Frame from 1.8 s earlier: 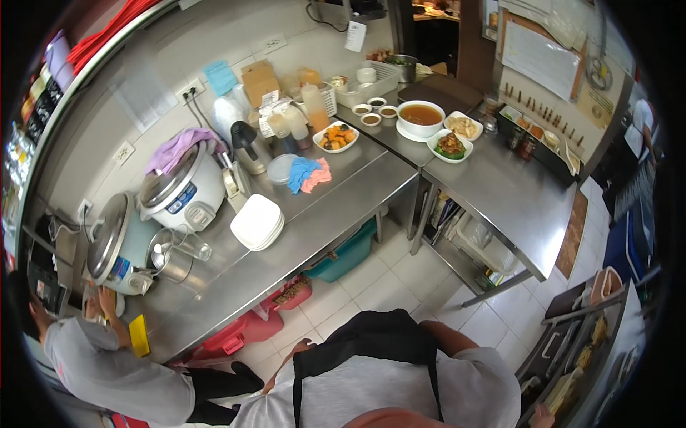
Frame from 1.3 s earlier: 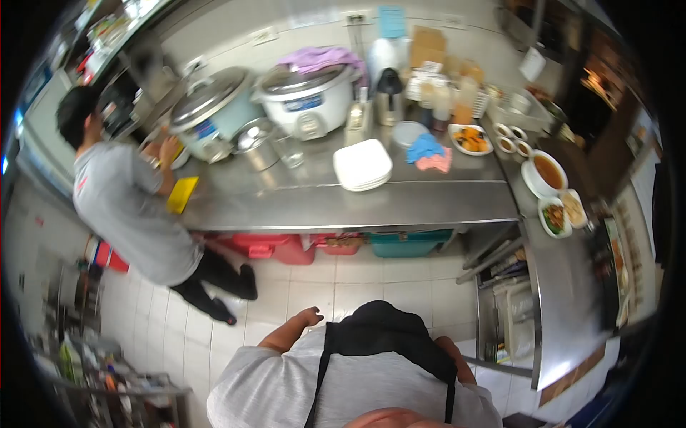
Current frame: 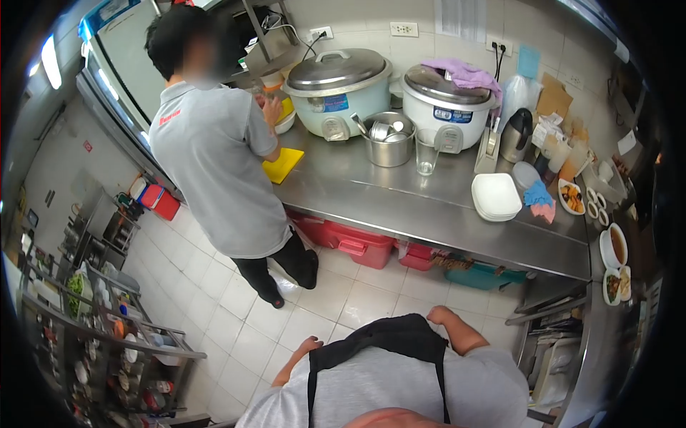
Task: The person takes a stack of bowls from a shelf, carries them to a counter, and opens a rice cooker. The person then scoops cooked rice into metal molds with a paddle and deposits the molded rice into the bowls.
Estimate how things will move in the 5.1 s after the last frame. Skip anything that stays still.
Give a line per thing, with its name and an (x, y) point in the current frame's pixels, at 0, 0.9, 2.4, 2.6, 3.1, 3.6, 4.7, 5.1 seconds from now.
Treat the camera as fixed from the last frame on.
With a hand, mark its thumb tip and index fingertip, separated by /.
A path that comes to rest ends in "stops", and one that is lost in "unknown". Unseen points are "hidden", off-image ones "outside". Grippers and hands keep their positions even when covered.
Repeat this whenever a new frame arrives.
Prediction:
left hand: (324, 342)/(317, 339) (323, 301)/(320, 311) (340, 51)/(333, 46) (337, 56)/(336, 51) (334, 57)/(335, 54) (336, 58)/(335, 50) (455, 79)/(440, 73) (451, 61)/(438, 53)
right hand: (426, 320)/(430, 320) (402, 230)/(404, 227) (415, 193)/(419, 185) (416, 193)/(419, 187) (418, 194)/(420, 188) (417, 196)/(420, 190) (481, 241)/(483, 236) (489, 249)/(491, 243)

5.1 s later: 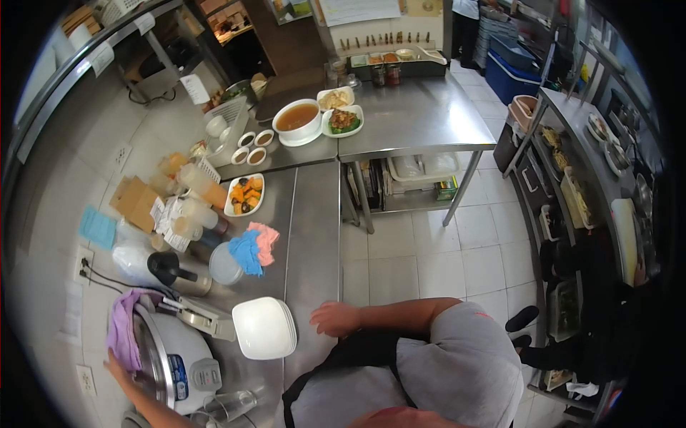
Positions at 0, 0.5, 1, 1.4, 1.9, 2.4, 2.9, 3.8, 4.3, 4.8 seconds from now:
right hand: (329, 332)/(321, 332) (333, 320)/(320, 316) stops

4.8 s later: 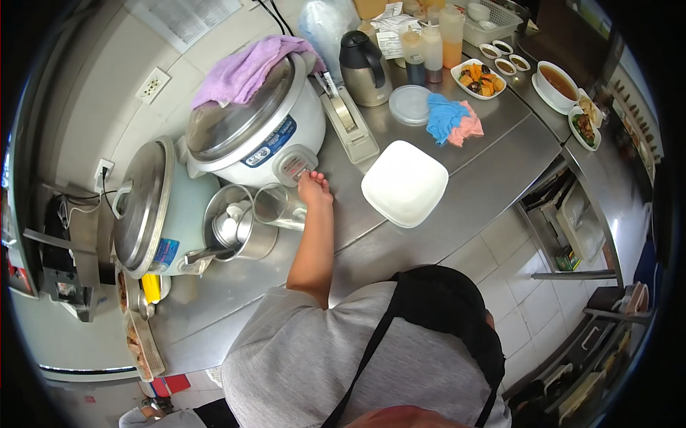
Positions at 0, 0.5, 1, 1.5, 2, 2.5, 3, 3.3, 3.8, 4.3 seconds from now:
left hand: (303, 172)/(308, 170) (304, 172)/(309, 170) (303, 172)/(313, 174) (305, 173)/(312, 173) (309, 174)/(311, 171) (306, 172)/(310, 170) (302, 117)/(304, 111) (318, 111)/(315, 107) (323, 129)/(323, 126) (309, 166)/(313, 164)

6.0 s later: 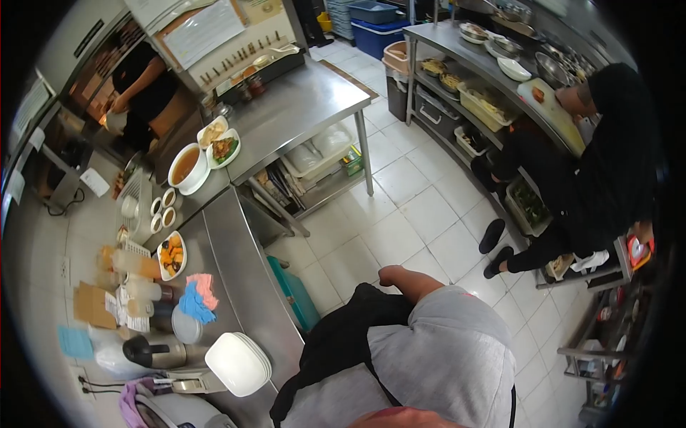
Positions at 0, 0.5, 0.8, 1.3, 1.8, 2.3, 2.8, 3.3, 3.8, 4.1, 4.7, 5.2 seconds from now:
steel rice cooker lid: (148, 413) (148, 413) (148, 413) outside outside hidden hidden hidden hidden hidden hidden hidden
purple cloth: (132, 400) (132, 400) (132, 400) (141, 423) outside hidden hidden hidden hidden hidden hidden hidden
white rice paddle: outside outside outside outside outside outside outside outside outside outside outside (177, 426)

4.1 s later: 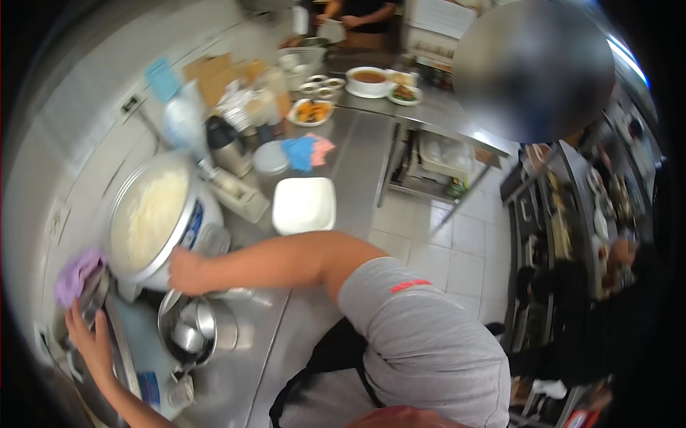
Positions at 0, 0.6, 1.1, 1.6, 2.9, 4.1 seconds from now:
white rice paddle: (170, 299) (169, 297) (196, 195) (288, 180) (292, 230) (149, 299)
white square bowl: (304, 204) (304, 204) (304, 204) (303, 213) (304, 277) (287, 280)
round metal rice mold: (185, 337) (185, 337) (185, 337) (185, 337) (191, 322) (150, 328)
left hand: (94, 316)/(72, 300) (149, 324)/(120, 298) (291, 280)/(273, 268) (194, 323)/(185, 329) (193, 317)/(187, 315) (148, 331)/(146, 333)
right hand: (185, 285)/(186, 283) (205, 287)/(198, 282) (241, 217)/(235, 204) (317, 187)/(314, 180) (319, 251)/(314, 245) (181, 311)/(179, 305)

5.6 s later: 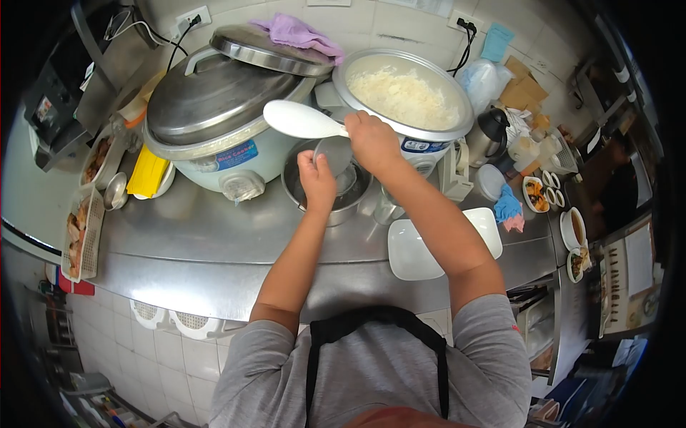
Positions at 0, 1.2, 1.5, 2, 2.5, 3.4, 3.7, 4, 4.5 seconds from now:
white rice paddle: (302, 120) (335, 81) (341, 88) (356, 69) (397, 68) (373, 90) (378, 107) (397, 119) (412, 65)
round metal rice mold: (333, 156) (313, 128) (323, 127) (313, 108) (350, 57) (355, 62) (358, 63) (359, 63) (370, 65)
left hand: (319, 154)/(317, 154) (301, 147)/(292, 118) (306, 152)/(304, 116) (308, 118)/(294, 114) (336, 63)/(319, 56) (349, 67)/(329, 56) (350, 66)/(331, 55) (352, 67)/(331, 54) (361, 57)/(339, 56)
right hand: (357, 134)/(354, 126) (354, 121)/(361, 114) (361, 127)/(367, 120) (380, 101)/(379, 91) (417, 76)/(413, 72) (387, 92)/(381, 91) (398, 107)/(393, 105) (411, 119)/(402, 116) (430, 79)/(424, 75)

